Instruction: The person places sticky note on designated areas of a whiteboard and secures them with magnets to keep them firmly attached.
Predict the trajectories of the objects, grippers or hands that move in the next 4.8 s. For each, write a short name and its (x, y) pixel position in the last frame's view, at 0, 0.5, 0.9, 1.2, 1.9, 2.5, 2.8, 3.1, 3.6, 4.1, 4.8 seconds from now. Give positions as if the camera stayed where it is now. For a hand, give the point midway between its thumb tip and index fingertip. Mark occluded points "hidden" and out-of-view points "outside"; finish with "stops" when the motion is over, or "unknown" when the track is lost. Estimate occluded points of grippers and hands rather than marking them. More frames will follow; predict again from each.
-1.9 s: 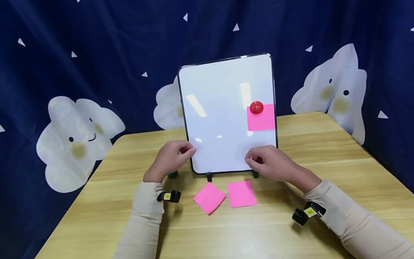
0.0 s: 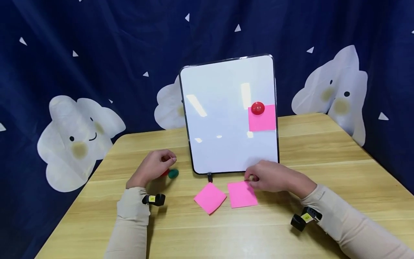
left hand: (174, 160) (171, 159) (169, 160) (169, 160) (169, 162) (170, 165) (172, 168) (171, 170) (172, 172) stops
right hand: (246, 185) (247, 191) (248, 191) (249, 191) (248, 189) (244, 192) stops

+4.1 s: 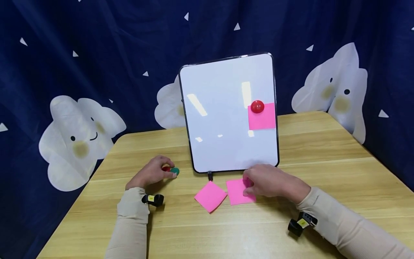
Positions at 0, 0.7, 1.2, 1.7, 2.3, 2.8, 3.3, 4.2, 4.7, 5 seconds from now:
pink sticky note: (241, 191) (241, 191) (241, 191) (241, 191) (242, 192) (241, 191) (240, 183) (241, 172) (242, 168) (243, 163)
right hand: (245, 193) (245, 192) (245, 191) (246, 191) (247, 186) (247, 184) (243, 177) (243, 166) (244, 162) (247, 157)

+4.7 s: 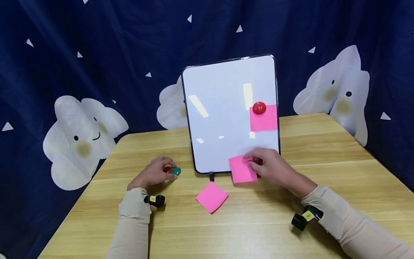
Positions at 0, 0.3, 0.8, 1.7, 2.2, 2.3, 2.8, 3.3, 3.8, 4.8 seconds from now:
pink sticky note: (243, 169) (245, 164) (245, 161) (244, 151) (241, 141) (240, 138) (239, 128) (239, 124) (241, 122) (239, 120)
right hand: (245, 163) (248, 158) (249, 156) (248, 145) (246, 134) (246, 132) (246, 121) stops

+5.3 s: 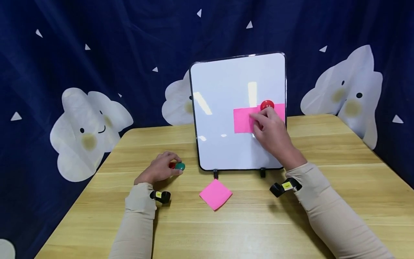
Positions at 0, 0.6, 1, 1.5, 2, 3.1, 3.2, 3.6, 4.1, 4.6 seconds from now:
green round magnet: (180, 166) (180, 166) (180, 166) (179, 165) (177, 158) (179, 154) (179, 153) (181, 149) (183, 146) (184, 144)
left hand: (180, 168) (179, 168) (179, 169) (178, 168) (177, 159) (180, 154) (181, 154) (182, 151) (183, 147) (185, 145)

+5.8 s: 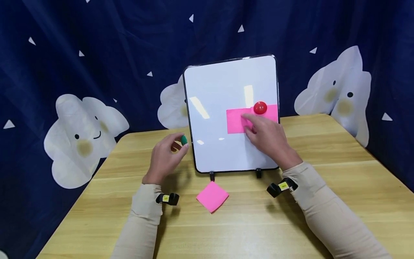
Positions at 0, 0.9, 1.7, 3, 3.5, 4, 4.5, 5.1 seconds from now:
green round magnet: (184, 140) (203, 135) (216, 131) (229, 120) (231, 117) (237, 111) (239, 109) (239, 107)
left hand: (185, 141) (205, 135) (219, 131) (231, 120) (232, 117) (239, 111) (239, 109) (239, 107)

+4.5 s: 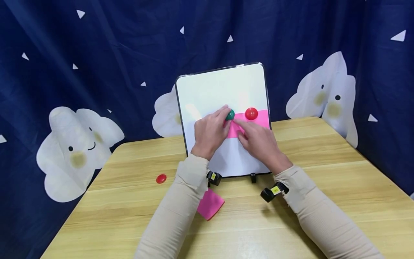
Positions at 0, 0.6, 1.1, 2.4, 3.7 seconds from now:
left hand: (230, 114) (230, 113) (230, 114) (224, 119) (209, 142)
right hand: (235, 127) (235, 127) (235, 127) (234, 127) (232, 136)

